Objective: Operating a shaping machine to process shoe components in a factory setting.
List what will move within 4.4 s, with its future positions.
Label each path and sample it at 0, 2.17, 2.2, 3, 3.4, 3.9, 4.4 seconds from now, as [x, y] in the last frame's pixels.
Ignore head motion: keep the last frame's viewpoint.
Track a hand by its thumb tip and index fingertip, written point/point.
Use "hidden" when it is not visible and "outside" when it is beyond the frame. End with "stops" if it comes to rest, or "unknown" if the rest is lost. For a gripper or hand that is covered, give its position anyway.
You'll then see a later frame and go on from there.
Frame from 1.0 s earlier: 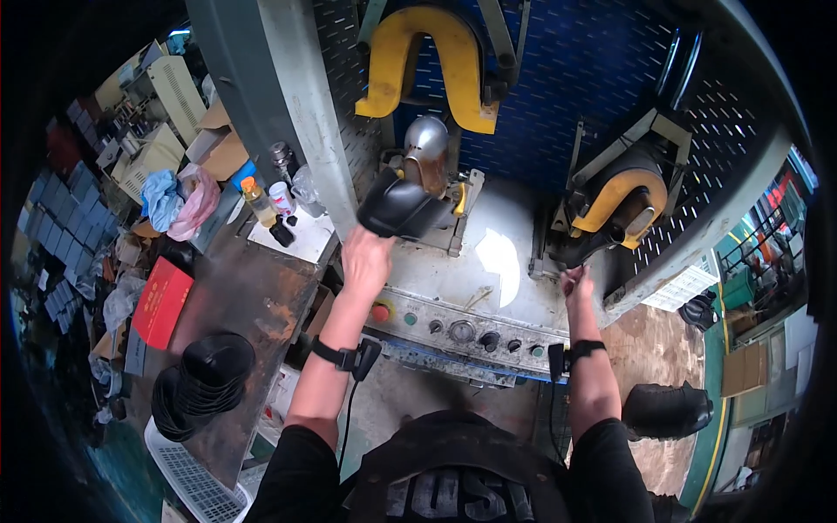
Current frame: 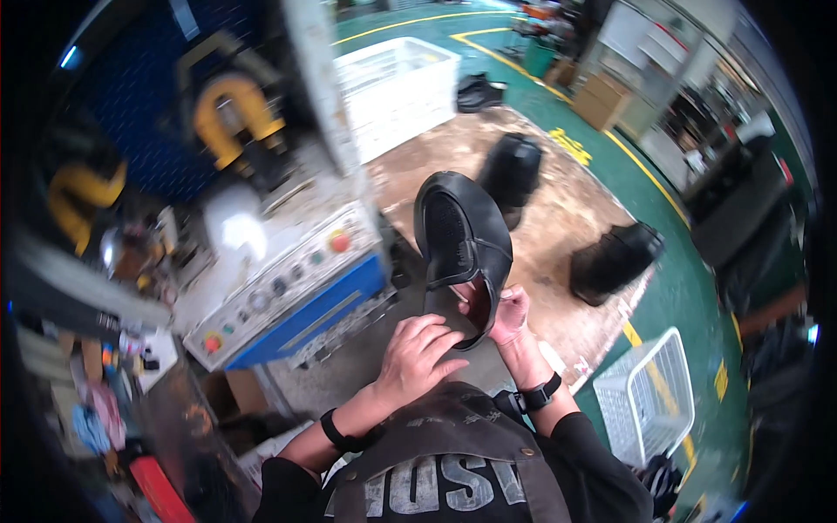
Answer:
black leather shoe upper: [463, 248] hidden hidden [631, 240] stops
black leather shoe upper: hidden [147, 496] [140, 492] [87, 325] [104, 288] [109, 295] [119, 279]
left hand: [462, 362]/[457, 336] [155, 461]/[157, 464] [157, 457]/[159, 459] [92, 279]/[91, 252] [92, 227]/[118, 225] [107, 249]/[118, 235] [115, 264]/[119, 246]
right hand: [508, 293]/[475, 271] [316, 331]/[307, 323] [302, 343]/[293, 336] [116, 244]/[115, 241] [145, 228]/[143, 236] [201, 266]/[198, 275] [196, 247]/[205, 242]

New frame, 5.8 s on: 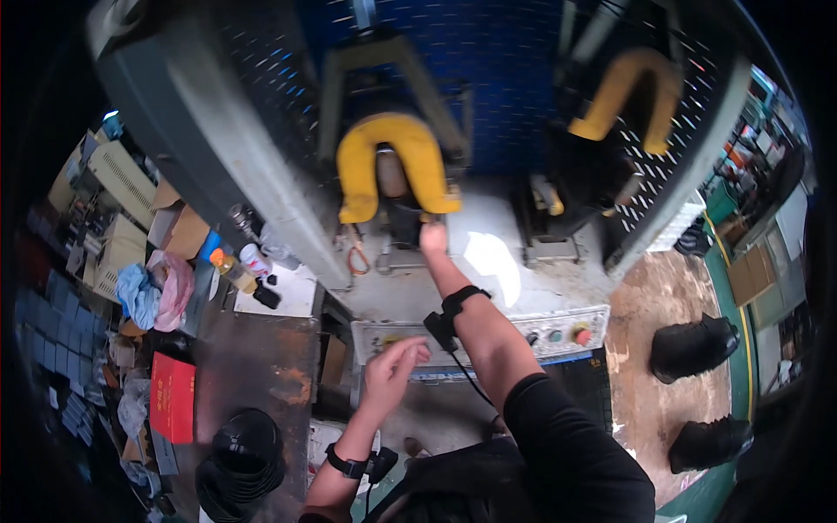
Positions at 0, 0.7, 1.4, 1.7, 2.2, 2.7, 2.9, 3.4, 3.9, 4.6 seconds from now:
black leather shoe upper: [591, 177] [602, 192] [594, 404] [632, 361] [733, 333] [714, 332] [709, 323] hidden hidden [711, 328]
black leather shoe upper: [405, 209] [385, 218] stops
black leather shoe upper: [247, 442] [247, 442] [247, 442] [247, 442] [247, 442] [247, 442] [247, 442] [247, 442] [242, 441] [486, 417]
left hand: [409, 351]/[419, 341] [572, 223]/[570, 214] [593, 414]/[616, 405] [609, 441]/[626, 431] [696, 368]/[712, 365] [712, 320]/[717, 307] [648, 362]/[651, 357] [326, 467]/[324, 453] [227, 454]/[226, 447] [474, 445]/[494, 400]
right hand: [412, 222]/[412, 229] [610, 337]/[602, 334] [633, 374]/[600, 393] [639, 391]/[621, 381] [732, 359]/[728, 344] [710, 333]/[729, 318] [714, 315]/[728, 306] [715, 316]/[728, 314] [566, 343]/[563, 327] [525, 406]/[525, 401]

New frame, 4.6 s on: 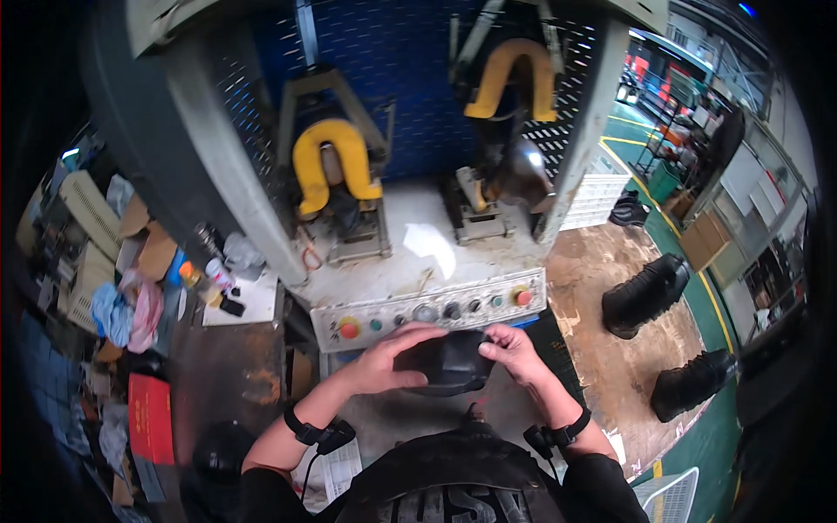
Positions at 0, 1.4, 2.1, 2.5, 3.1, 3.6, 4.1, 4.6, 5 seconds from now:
black leather shoe upper: [343, 203] [343, 203] [343, 203] [343, 203] [404, 302] [554, 313] [739, 364] [730, 369] [708, 377]
black leather shoe upper: [445, 362] [514, 226] [525, 203] [513, 177] [490, 195] stops
left hand: [434, 377]/[445, 333] [531, 164]/[536, 157] [445, 270]/[449, 257] [309, 221]/[296, 209] [398, 342]/[408, 323] [513, 392]/[527, 369] [700, 384]/[716, 382] [701, 374]/[718, 363] [478, 424]/[482, 415]
right hand: [479, 348]/[479, 344] [521, 253]/[503, 254] [514, 224]/[510, 232] [503, 206]/[500, 215] [469, 265]/[444, 287] [572, 334]/[557, 320] [738, 385]/[734, 374] [721, 386]/[731, 377] [726, 366]/[737, 359]

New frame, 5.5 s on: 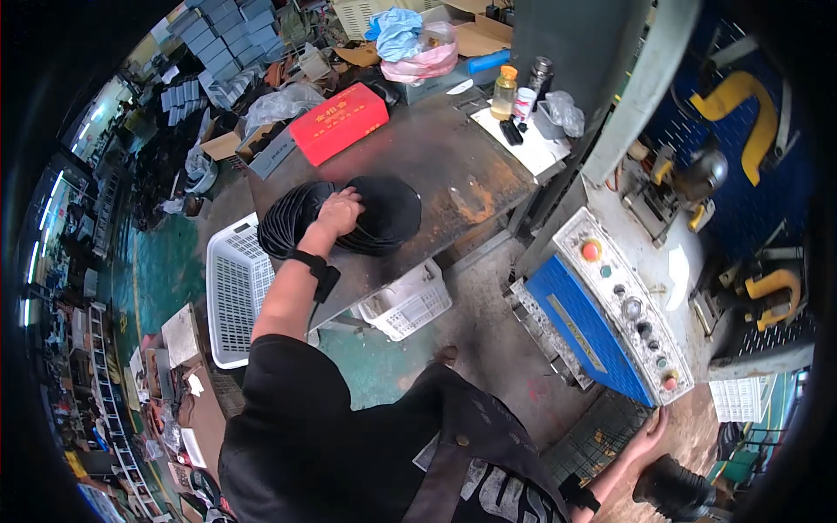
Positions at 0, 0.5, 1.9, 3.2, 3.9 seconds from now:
black leather shoe upper: [383, 209] [465, 208] [668, 208] hidden hidden
left hand: [348, 218]/[358, 210] [481, 205]/[480, 202] [714, 161]/[715, 170] [594, 229]/[590, 227] [556, 216]/[555, 217]
right hand: [652, 417]/[662, 408] [594, 317]/[601, 300] [660, 252]/[647, 234] [413, 116]/[405, 117] [449, 82]/[441, 82]

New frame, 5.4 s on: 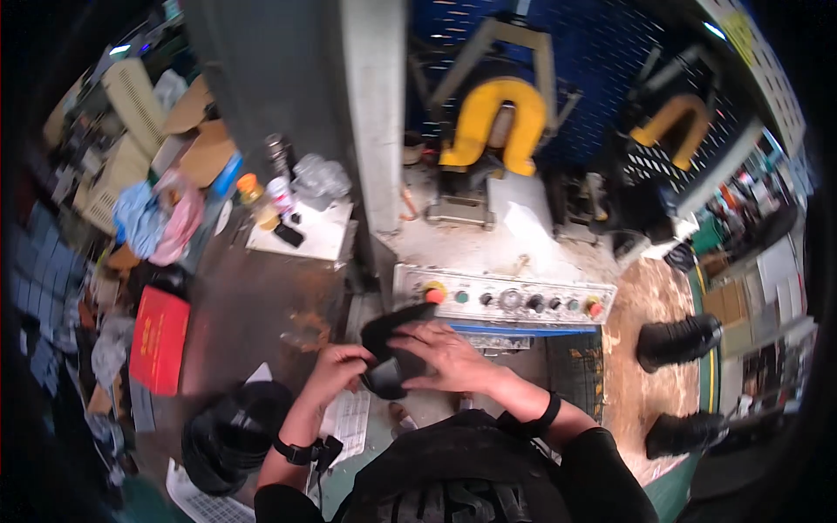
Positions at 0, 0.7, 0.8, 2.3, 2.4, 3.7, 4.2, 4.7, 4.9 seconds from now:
black leather shoe upper: [643, 209] [677, 205] [684, 216] [716, 340] [713, 338] [701, 330] stops
black leather shoe upper: [392, 350] [628, 348] [627, 349] [659, 430] [660, 430] [684, 248] [685, 247] [663, 204] [628, 211]
left hand: [363, 368]/[373, 365] [626, 207]/[633, 192] [631, 221]/[641, 208] [714, 327]/[723, 329] [711, 329]/[720, 329] [654, 153]/[650, 162] [658, 191]/[657, 184] [644, 235]/[652, 216] [584, 259]/[588, 250]
right hand: [408, 386]/[398, 349] [636, 349]/[636, 345] [637, 348]/[635, 344] [662, 437]/[663, 429] [662, 438]/[663, 430] [653, 181]/[641, 185] [625, 277]/[610, 267] [609, 239]/[598, 236] [605, 219]/[594, 220]

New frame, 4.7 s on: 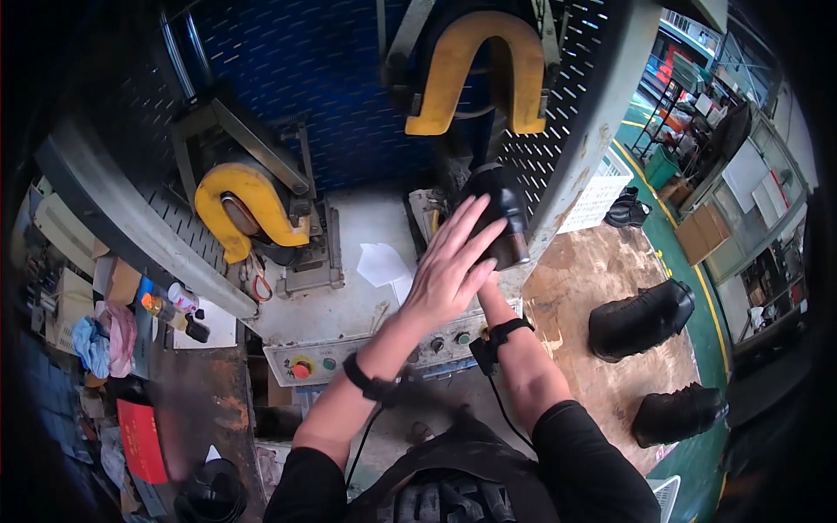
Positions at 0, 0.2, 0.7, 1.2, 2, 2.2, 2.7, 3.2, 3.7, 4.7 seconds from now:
black leather shoe upper: [277, 248] [277, 248] [277, 248] [306, 305] [612, 378] [701, 408] [713, 417] [704, 418] stops
black leather shoe upper: [494, 216] [496, 215] [479, 180] [458, 220] stops
black leather shoe upper: [216, 488] [216, 488] [216, 488] [216, 488] [216, 488] [216, 488] [216, 488] [216, 488] [221, 485] [287, 394]
left hand: [496, 259]/[505, 225] [433, 304]/[440, 289] [267, 294]/[271, 287] [268, 320]/[267, 295] [548, 449]/[571, 435] [637, 451]/[659, 447] [713, 410]/[727, 400] [509, 452]/[512, 446] [222, 506]/[219, 496] [250, 402]/[248, 364]
right hand: [505, 245]/[495, 241] [499, 220]/[490, 222] [474, 198]/[470, 207] [491, 227]/[476, 239] [624, 403]/[615, 387] [698, 432]/[698, 416] [670, 479]/[668, 466] [592, 442]/[585, 437] [405, 435]/[397, 430] [315, 357]/[314, 346]

